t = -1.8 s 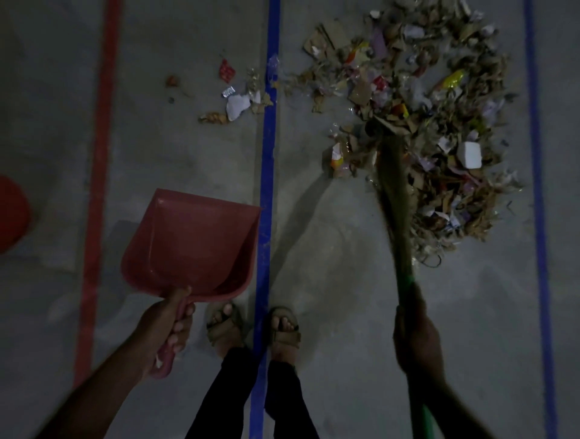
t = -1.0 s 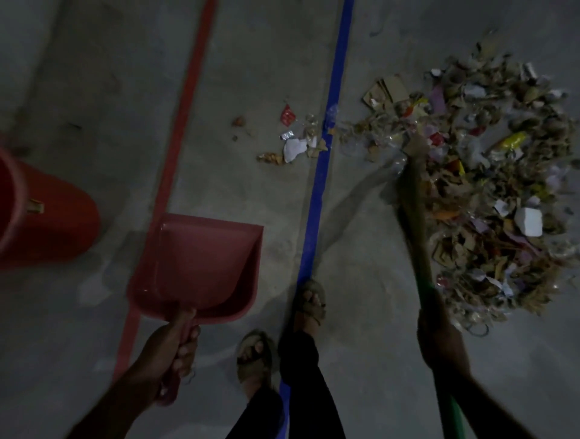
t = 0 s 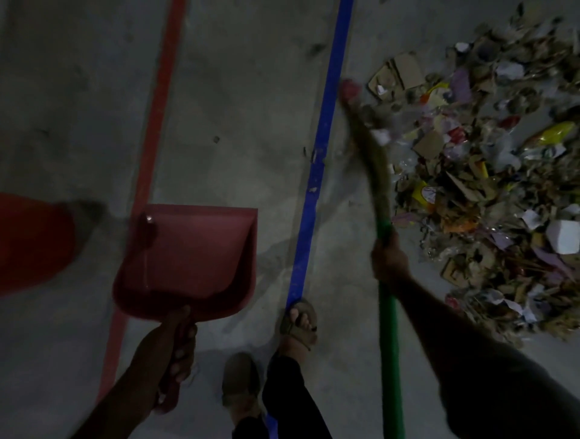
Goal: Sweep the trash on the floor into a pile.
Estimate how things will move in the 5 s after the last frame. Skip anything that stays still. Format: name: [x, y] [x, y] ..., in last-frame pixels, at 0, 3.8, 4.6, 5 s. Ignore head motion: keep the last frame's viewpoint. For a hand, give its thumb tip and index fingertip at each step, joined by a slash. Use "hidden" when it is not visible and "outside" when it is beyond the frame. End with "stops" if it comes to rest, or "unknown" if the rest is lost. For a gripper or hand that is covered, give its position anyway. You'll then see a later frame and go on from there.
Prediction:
red plastic dustpan: [188, 263] [100, 79] [223, 39] [269, 4]
grass broom with green handle: [383, 213] hidden hidden [374, 185]
pile of cardboard and wrapper scraps: [494, 186] [398, 48] [512, 84] [548, 95]
left hand: [191, 307]/[190, 339] [99, 123]/[94, 139] [211, 77]/[206, 93] [247, 37]/[237, 51]

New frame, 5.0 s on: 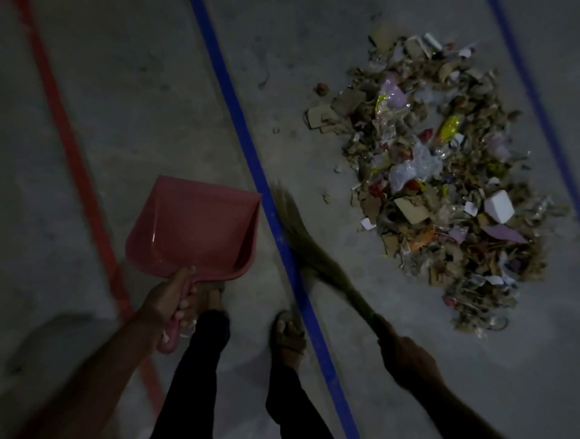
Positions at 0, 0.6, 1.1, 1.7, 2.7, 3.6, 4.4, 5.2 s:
red plastic dustpan: [196, 230] [168, 162] [133, 133] [176, 61] outside [323, 53] outside outside
grass broom with green handle: [352, 294] [358, 242] [224, 176] [316, 128] [317, 100] [406, 173] [405, 132] [403, 105]
pile of cardboard and wrapper scraps: [440, 177] [427, 145] [435, 173] [435, 173] [430, 153] [447, 167] [474, 127] [484, 58]
left hand: [192, 267]/[193, 291] [156, 196]/[151, 220] [113, 166]/[106, 185] [164, 95]/[158, 109] [116, 13]/[97, 21] [296, 62]/[280, 68] outside outside
right hand: [377, 332]/[381, 318] [350, 308]/[372, 268] [236, 214]/[243, 192] [316, 174]/[330, 151] [297, 124]/[322, 123] [395, 193]/[412, 192] [364, 145]/[391, 153] [358, 115]/[387, 120]

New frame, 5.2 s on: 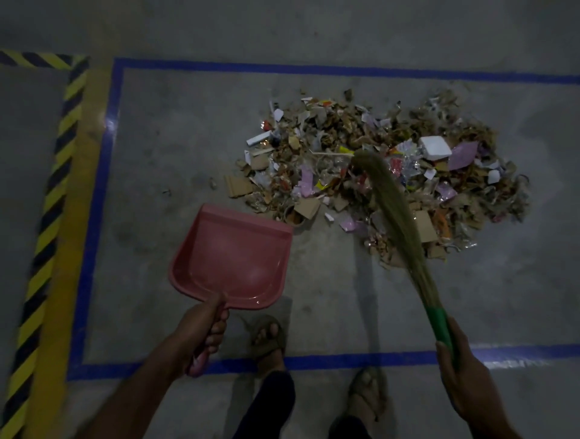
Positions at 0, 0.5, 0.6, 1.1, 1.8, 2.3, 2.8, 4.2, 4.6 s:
red plastic dustpan: [234, 258] [190, 290] [188, 294] [247, 256] [286, 205] [226, 194] [158, 196] [234, 164] [275, 165]
grass broom with green handle: [423, 282] [287, 291] [272, 292] [339, 243] [407, 252] [368, 258] [268, 237] [370, 216] [371, 256]
pile of cardboard and wrapper scraps: [379, 172] [374, 175] [374, 175] [384, 173] [424, 151] [380, 136] [331, 130] [375, 144] [415, 142]
left hand: [225, 294]/[224, 316] [182, 327]/[183, 351] [180, 332]/[183, 355] [240, 288]/[243, 306] [274, 236]/[275, 254] [212, 225]/[208, 242] [137, 230]/[130, 248] [211, 187]/[203, 201] [253, 188]/[248, 201]
right hand: [437, 343]/[447, 314] [318, 337]/[311, 305] [297, 326]/[287, 299] [350, 276]/[355, 256] [415, 297]/[426, 273] [364, 316]/[382, 288] [274, 287]/[285, 260] [363, 247]/[381, 235] [371, 312]/[387, 289]

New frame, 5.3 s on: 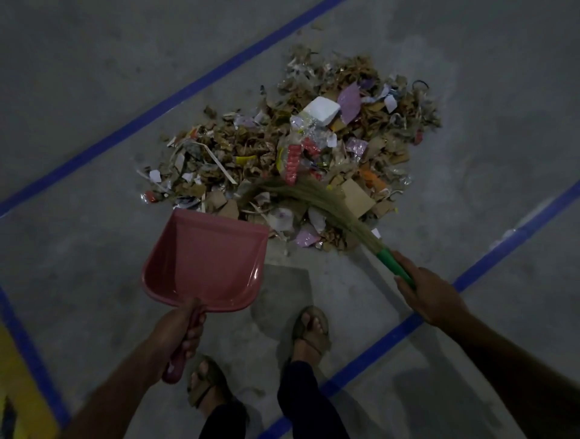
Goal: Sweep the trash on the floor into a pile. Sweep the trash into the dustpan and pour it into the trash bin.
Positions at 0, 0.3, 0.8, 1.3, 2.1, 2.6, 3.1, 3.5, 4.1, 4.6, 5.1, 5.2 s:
red plastic dustpan: [208, 262] [220, 252] [225, 269] [243, 278] [261, 264] [257, 256] [252, 225] [266, 205] [275, 215] [285, 209] [359, 160] [414, 145]
grass broom with green handle: [366, 236] [374, 260] [362, 269] [344, 248] [355, 270] [364, 284] [372, 200] [360, 196] [371, 244] [463, 293] outside outside
pile of cardboard and wrapper scraps: [299, 154] [305, 151] [297, 155] [290, 168] [298, 184] [293, 184] [296, 169] [304, 157] [307, 149] [302, 144] [289, 169] [289, 169]
cardboard tape ring: [281, 235] [281, 235] [281, 235] [281, 235] hidden hidden [268, 228] [278, 210] [293, 218] [315, 205] [352, 164] [360, 158]
bunch of pink and clear plastic wrappers: hidden hidden hidden hidden hidden hidden hidden hidden hidden [374, 157] outside outside
left hand: [199, 298]/[201, 320] [208, 286]/[212, 308] [213, 296]/[213, 321] [228, 296]/[234, 317] [249, 275]/[251, 293] [246, 279]/[251, 297] [239, 244]/[244, 262] [254, 217]/[255, 233] [264, 228]/[266, 249] [273, 235]/[280, 270] [320, 249]/[339, 355] [355, 262]/[381, 431]
right hand: [396, 276]/[396, 248] [417, 310]/[415, 275] [402, 325]/[400, 289] [382, 288]/[372, 263] [410, 293]/[390, 275] [423, 323]/[403, 292] [401, 245]/[397, 216] [397, 226]/[384, 205] [411, 287]/[406, 256] [550, 413]/[543, 344] unknown

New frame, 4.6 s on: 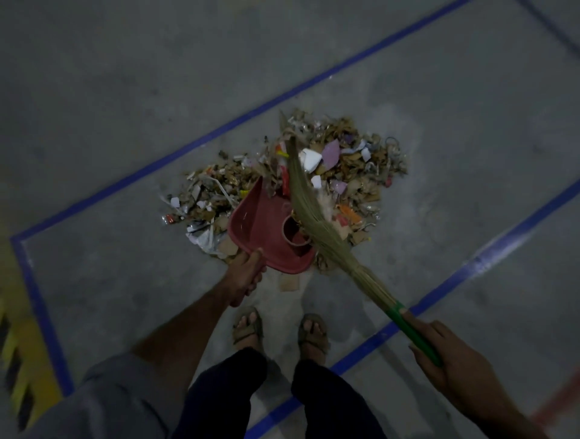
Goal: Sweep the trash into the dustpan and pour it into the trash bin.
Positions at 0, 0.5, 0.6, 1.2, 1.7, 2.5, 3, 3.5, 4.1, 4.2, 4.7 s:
red plastic dustpan: [269, 230] [282, 208] [287, 206] [239, 212] [196, 254] outside outside outside outside outside outside
grass broom with green handle: [369, 283] [434, 326] [448, 340] outside outside hidden hidden hidden outside outside outside
pile of cardboard and wrapper scraps: [290, 186] [281, 203] stops
cardboard tape ring: [296, 231] [325, 219] [334, 221] hidden hidden hidden hidden hidden hidden hidden hidden
bunch of pink and clear plastic wrappers: [324, 201] [367, 174] [380, 167] [349, 130] [343, 211] outside outside outside outside outside hidden
left hand: [261, 246]/[263, 269] [269, 239]/[274, 280] [276, 240]/[277, 289] [224, 262]/[216, 321] [181, 308]/[169, 372] outside outside outside outside outside outside
right hand: [412, 354]/[403, 310] outside/[500, 391] outside/[527, 415] outside outside unknown

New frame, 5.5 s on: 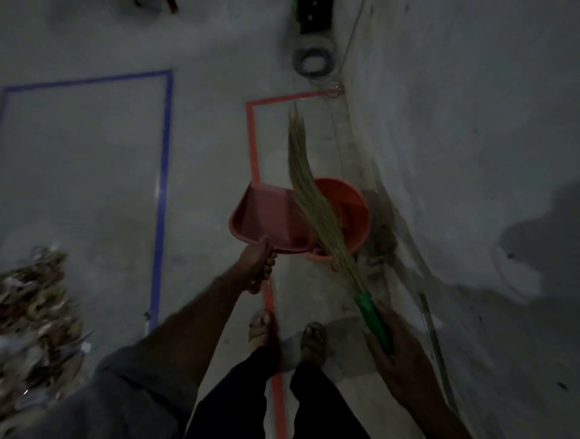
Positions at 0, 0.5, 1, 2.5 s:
red plastic dustpan: [275, 220] [82, 283] outside [15, 429]
grass broom with green handle: [348, 267] [189, 321] outside [92, 317]
left hand: [266, 235]/[273, 256] [84, 319]/[113, 341] outside outside
right hand: [366, 332]/[374, 299] [248, 381]/[240, 335] outside [104, 299]/[94, 302]

